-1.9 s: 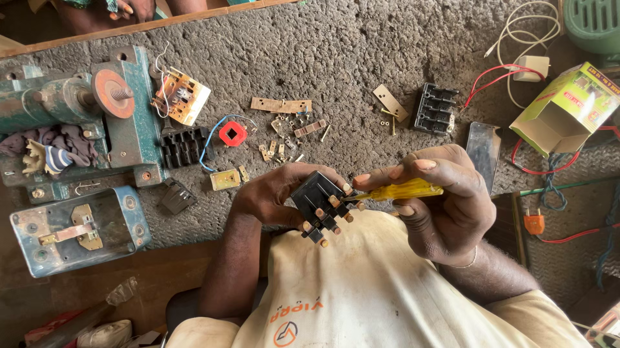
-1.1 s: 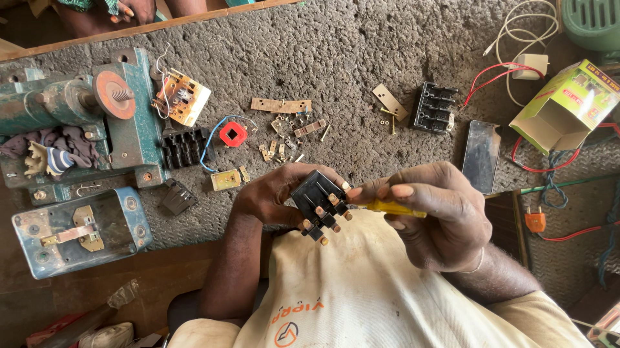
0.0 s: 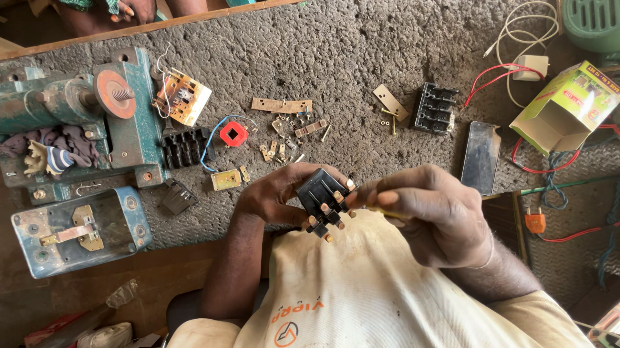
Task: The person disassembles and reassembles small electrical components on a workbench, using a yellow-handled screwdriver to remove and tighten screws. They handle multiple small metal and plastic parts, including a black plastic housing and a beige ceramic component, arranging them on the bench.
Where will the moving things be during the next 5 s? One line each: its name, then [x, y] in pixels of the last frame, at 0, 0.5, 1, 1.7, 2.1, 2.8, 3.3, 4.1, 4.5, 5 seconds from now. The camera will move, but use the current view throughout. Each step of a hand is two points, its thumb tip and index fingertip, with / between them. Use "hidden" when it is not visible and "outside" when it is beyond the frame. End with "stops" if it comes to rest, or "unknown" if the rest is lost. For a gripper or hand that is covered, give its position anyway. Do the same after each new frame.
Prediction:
black contact block with metal bracket: [325, 201] [327, 199] [323, 183] [350, 199] [360, 189] [366, 187] [371, 190] [374, 191] stops
small yellow screwdriver: [384, 210] [381, 195] [381, 174] [385, 139] [387, 127] [393, 121] [410, 128] [412, 132] [411, 130] [418, 133]
left hand: [309, 231]/[345, 188] [315, 229]/[348, 186] [302, 210]/[333, 164] [319, 203]/[355, 204] [325, 187]/[384, 198] [334, 182]/[394, 195] [339, 183]/[397, 202] [345, 184]/[401, 197] [348, 181]/[397, 199] [349, 178]/[397, 199]
right hand: [381, 213]/[387, 194] [377, 221]/[406, 189] [391, 186]/[409, 155] [412, 123]/[405, 97] [410, 110]/[405, 84] [419, 104]/[406, 78] [428, 117]/[436, 85] [431, 108]/[436, 94] [439, 112]/[434, 97] [434, 108]/[438, 101]

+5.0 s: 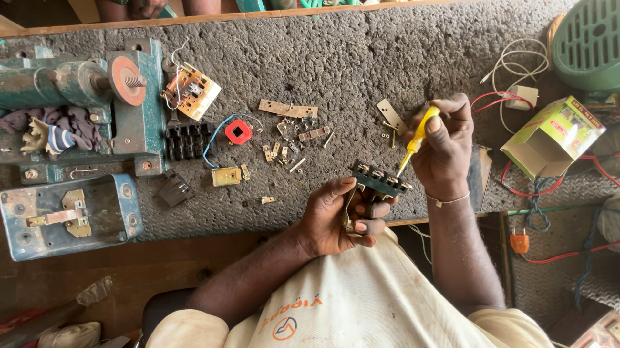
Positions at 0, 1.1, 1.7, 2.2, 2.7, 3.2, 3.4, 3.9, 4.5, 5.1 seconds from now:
black contact block with metal bracket: [375, 187] [376, 187] [367, 176] [367, 149] [367, 131] [359, 130] [356, 131] [362, 140] [351, 137] [339, 148]
small yellow screwdriver: [417, 139] [421, 143] [420, 132] [415, 153] [390, 163] [399, 162] [402, 162] [410, 164] [404, 170] [399, 175]
left hand: [350, 175]/[393, 199] [354, 177]/[390, 201] [349, 171]/[379, 185] [352, 169]/[366, 153] [345, 143]/[350, 113] [350, 152]/[345, 108] [347, 152]/[341, 111] [355, 162]/[353, 117] [344, 163]/[325, 124] [316, 134]/[340, 115]
right hand: [433, 117]/[437, 111] [438, 132]/[444, 112] [443, 122]/[460, 106] [385, 148]/[383, 127] [391, 142]/[373, 134] [384, 148]/[367, 135] [377, 153]/[368, 129] [368, 160]/[385, 124] [346, 153]/[359, 133] [388, 185]/[380, 169]

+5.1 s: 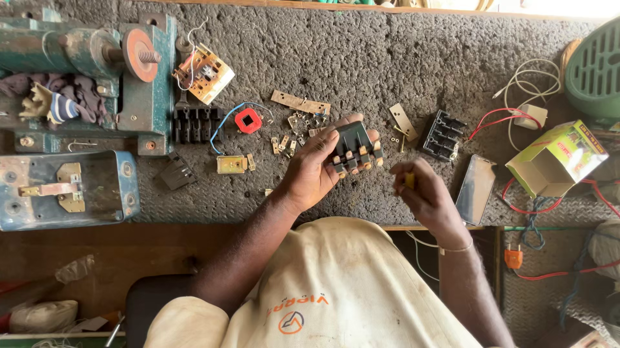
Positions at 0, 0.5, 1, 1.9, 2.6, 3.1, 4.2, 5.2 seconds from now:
black contact block with metal bracket: [355, 147] [341, 137] [326, 128] [338, 132] [342, 131] [347, 132] [335, 133] [351, 134]
small yellow screwdriver: [409, 180] [439, 178] [386, 169] [380, 169] [380, 165] [364, 153] [348, 162] [368, 175]
left hand: [334, 130]/[359, 114] [323, 121]/[345, 107] [302, 117]/[323, 97] [319, 128]/[334, 104] [329, 131]/[339, 105] [332, 138]/[346, 111] [297, 139]/[327, 103] [325, 161]/[349, 107]
right hand: [397, 189]/[391, 172] [431, 186]/[442, 187] [385, 173]/[387, 157] [375, 180]/[369, 159] [377, 184]/[367, 156] [365, 171]/[367, 154] [353, 186]/[353, 163] [361, 182]/[368, 174]

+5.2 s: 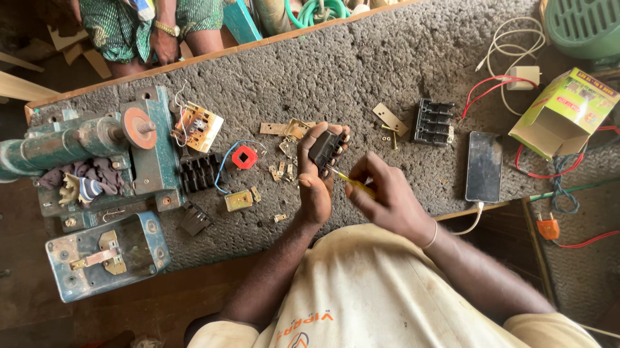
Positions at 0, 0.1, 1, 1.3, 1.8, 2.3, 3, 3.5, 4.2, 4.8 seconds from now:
black contact block with metal bracket: [325, 151] [327, 151] [331, 155] [341, 153] [340, 156] [339, 154] [346, 154] [348, 154] [298, 154] [129, 266]
small yellow screwdriver: [356, 184] [356, 184] [348, 179] [366, 185] [359, 184] [355, 177] [352, 177] [355, 178] [376, 166] [366, 138]
left hand: [303, 182]/[321, 125] [303, 180]/[322, 125] [316, 201]/[326, 129] [325, 193]/[338, 126] [330, 205]/[336, 130] [327, 196]/[336, 125] [339, 192]/[340, 126] [352, 215]/[346, 131] [239, 165]/[286, 124] [71, 315]/[96, 256]
right hand: [351, 191]/[356, 182] [352, 191]/[354, 179] [360, 191]/[356, 181] [362, 193]/[367, 181] [368, 185]/[365, 185] [365, 193]/[359, 181] [362, 192]/[364, 182] [361, 188]/[363, 187] [375, 171]/[376, 153] [314, 276]/[305, 272]

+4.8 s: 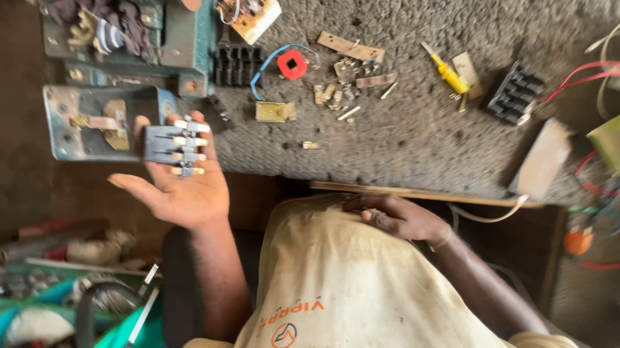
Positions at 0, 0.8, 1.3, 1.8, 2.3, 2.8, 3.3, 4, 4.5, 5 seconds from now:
black contact block with metal bracket: [175, 145] [127, 144] [125, 146] [259, 134] [385, 106] [416, 87] [423, 56] [425, 40] [383, 31] [400, 35]
long yellow screwdriver with green handle: hidden hidden hidden [348, 202] [505, 218] [518, 167] [520, 147] [520, 144] [525, 157] [500, 154]
left hand: [109, 180]/[140, 122] [43, 157]/[109, 121] [39, 158]/[106, 118] [226, 135]/[258, 101] [397, 115]/[389, 67] [394, 82]/[409, 44] [394, 47]/[419, 11] [406, 42]/[427, 6] [342, 18]/outside [353, 26]/outside
right hand: [365, 213]/[351, 206] [341, 169]/[346, 164] [330, 165]/[340, 156] [344, 210]/[362, 198] [500, 275]/[515, 248] [524, 215]/[530, 180] [504, 206]/[518, 179] [519, 206]/[523, 171] [520, 216]/[529, 181] [501, 209]/[506, 179]

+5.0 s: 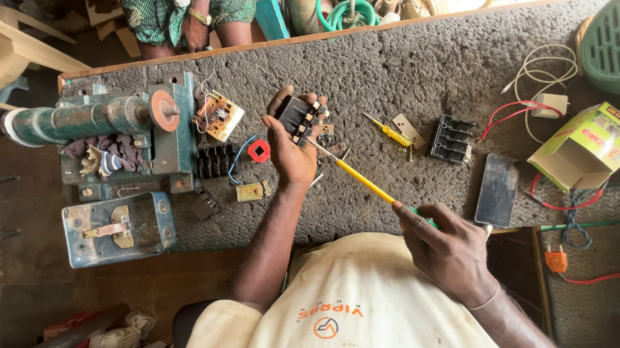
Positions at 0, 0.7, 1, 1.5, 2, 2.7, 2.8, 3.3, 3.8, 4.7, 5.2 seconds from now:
black contact block with metal bracket: [300, 119] [306, 118] [310, 117] [319, 119] [322, 119] [374, 194] [371, 193] [348, 172] [397, 177] [365, 190] [366, 184]
long yellow screwdriver with green handle: [370, 185] [371, 185] [372, 187] [376, 191] [376, 189] [478, 69] [476, 71] [450, 85] stops
left hand: [264, 120]/[290, 90] [272, 128]/[306, 93] [277, 126]/[311, 92] [287, 131]/[320, 97] [306, 134]/[326, 99] [384, 215]/[386, 169] [372, 206]/[378, 170] [337, 191]/[340, 148] [372, 257]/[385, 210] [372, 212]/[363, 170] [358, 208]/[352, 172]
right hand: [406, 227]/[395, 202] [419, 233]/[393, 201] [406, 229]/[395, 204] [404, 226]/[396, 207] [408, 219]/[393, 205] [493, 112]/[494, 87] [489, 111]/[492, 86] [352, 212]/[368, 157] [390, 193]/[393, 164] [376, 191]/[359, 165] [379, 185]/[372, 171]

